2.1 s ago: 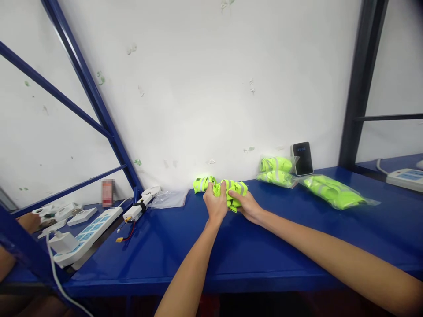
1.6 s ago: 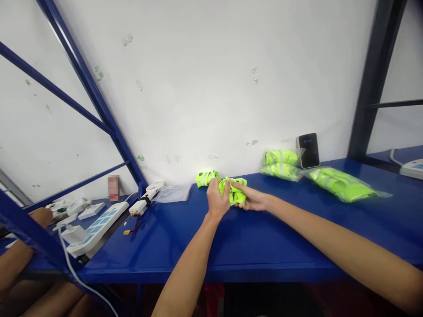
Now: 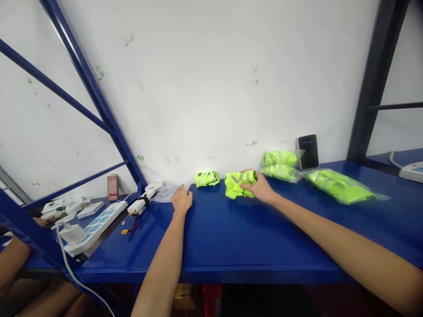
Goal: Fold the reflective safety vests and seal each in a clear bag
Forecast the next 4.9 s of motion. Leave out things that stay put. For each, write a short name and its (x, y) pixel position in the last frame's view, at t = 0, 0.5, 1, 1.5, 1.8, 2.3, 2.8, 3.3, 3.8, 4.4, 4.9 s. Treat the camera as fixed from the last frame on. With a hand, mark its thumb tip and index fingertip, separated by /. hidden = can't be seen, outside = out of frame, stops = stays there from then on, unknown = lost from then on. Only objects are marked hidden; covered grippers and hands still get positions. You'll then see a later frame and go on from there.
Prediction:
neon yellow reflective vest: (239, 184) (237, 189) (234, 188) (232, 188) (238, 184) (239, 188) (236, 190) (239, 189) (236, 194) stops
clear zip bag: (172, 193) (207, 201) (213, 196) (227, 200) (207, 195) stops
left hand: (191, 191)/(188, 186) (218, 189)/(217, 190) (221, 188)/(221, 189) (236, 194)/(234, 191) (227, 188)/(224, 188) (229, 193)/(229, 188) (236, 206)/(223, 180) (236, 201)/(229, 179) (237, 211)/(229, 184) (239, 212)/(230, 188) (240, 211)/(234, 189)
right hand: (239, 186)/(240, 174) (239, 187)/(239, 177) (235, 190)/(235, 176) (235, 187)/(234, 174) (239, 185)/(241, 173) (239, 187)/(241, 177) (236, 192)/(236, 181) (239, 184)/(239, 186) (234, 194)/(236, 187) (236, 197)/(233, 188) (237, 201)/(229, 191)

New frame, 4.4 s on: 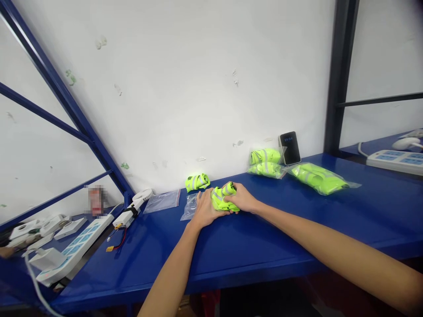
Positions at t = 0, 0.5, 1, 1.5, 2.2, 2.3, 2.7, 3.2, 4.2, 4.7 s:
neon yellow reflective vest: (224, 197) (224, 200) (220, 198) (223, 199) (225, 196) (227, 194) (222, 198) (212, 199) (199, 190) (218, 202)
clear zip bag: (193, 206) (195, 204) (191, 201) (188, 202) (196, 204) (198, 203) (204, 200) (210, 199) (198, 192) (218, 202)
left hand: (229, 214)/(219, 190) (230, 213)/(223, 192) (222, 209)/(220, 189) (219, 209)/(219, 191) (228, 207)/(223, 190) (229, 206)/(222, 188) (235, 208)/(229, 189) (213, 197)/(212, 182) (217, 189)/(225, 186) (213, 187)/(218, 182)
right hand: (225, 199)/(222, 191) (226, 203)/(218, 194) (221, 208)/(216, 188) (232, 207)/(228, 203) (227, 202)/(221, 197) (228, 200)/(221, 191) (223, 202)/(223, 198) (223, 208)/(219, 201) (211, 194)/(210, 195) (224, 185)/(224, 195)

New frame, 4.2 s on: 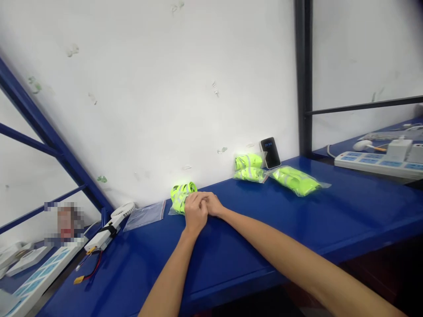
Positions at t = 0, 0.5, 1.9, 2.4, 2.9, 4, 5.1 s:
neon yellow reflective vest: (183, 203) (203, 214) (185, 216) (187, 215) (192, 223) (194, 220) (197, 219)
clear zip bag: (182, 204) (203, 214) (187, 217) (188, 215) (192, 221) (195, 219) (198, 218)
left hand: (202, 200)/(210, 196) (196, 199)/(203, 193) (199, 201)/(202, 196) (200, 199)/(198, 195) (203, 203)/(201, 203) (205, 197)/(205, 199) (205, 196)/(207, 199)
right hand: (196, 206)/(196, 206) (208, 195)/(210, 206) (206, 221)/(205, 225) (211, 210)/(203, 200) (215, 216)/(209, 221) (210, 204)/(212, 207) (212, 204)/(211, 205)

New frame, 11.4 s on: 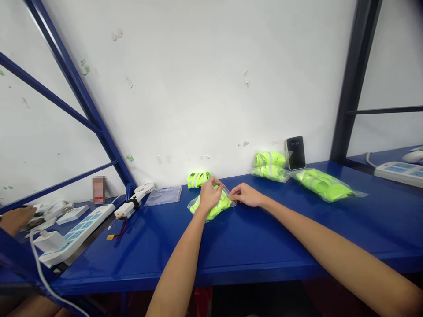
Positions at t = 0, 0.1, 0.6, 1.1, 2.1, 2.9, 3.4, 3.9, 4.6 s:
right hand: (230, 198)/(231, 203) (230, 198)/(231, 203) (228, 195)/(229, 198) (228, 190)/(227, 194) (229, 193)/(228, 197) (227, 191)/(229, 196) (227, 189)/(229, 195) (230, 185)/(229, 190) (228, 188)/(225, 191)

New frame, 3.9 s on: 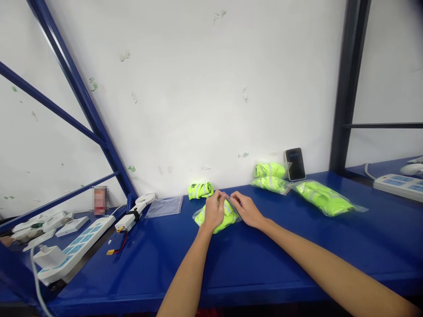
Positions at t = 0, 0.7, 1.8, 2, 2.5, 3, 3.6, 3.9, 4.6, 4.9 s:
neon yellow reflective vest: (217, 216) (219, 215) (247, 188) (246, 185) (249, 188) stops
clear zip bag: (217, 215) (219, 214) (247, 188) (246, 185) (249, 188) stops
neon yellow reflective vest: (200, 190) (200, 190) (200, 190) (203, 188) (216, 196) (221, 212) (235, 216) (227, 227) (229, 238) (229, 239)
left hand: (224, 194)/(226, 198) (223, 192)/(226, 199) (197, 203)/(198, 193) (200, 200)/(201, 187) (211, 203)/(210, 190) (206, 193)/(202, 184) (221, 202)/(220, 199) (208, 195)/(215, 198) (215, 204)/(212, 192) (222, 208)/(217, 194)
right hand: (231, 199)/(231, 203) (229, 201)/(226, 204) (249, 192)/(248, 189) (244, 193)/(239, 190) (233, 205)/(228, 190) (227, 209)/(225, 192) (236, 189)/(233, 204) (233, 198)/(236, 201) (236, 191)/(235, 190) (233, 200)/(231, 201)

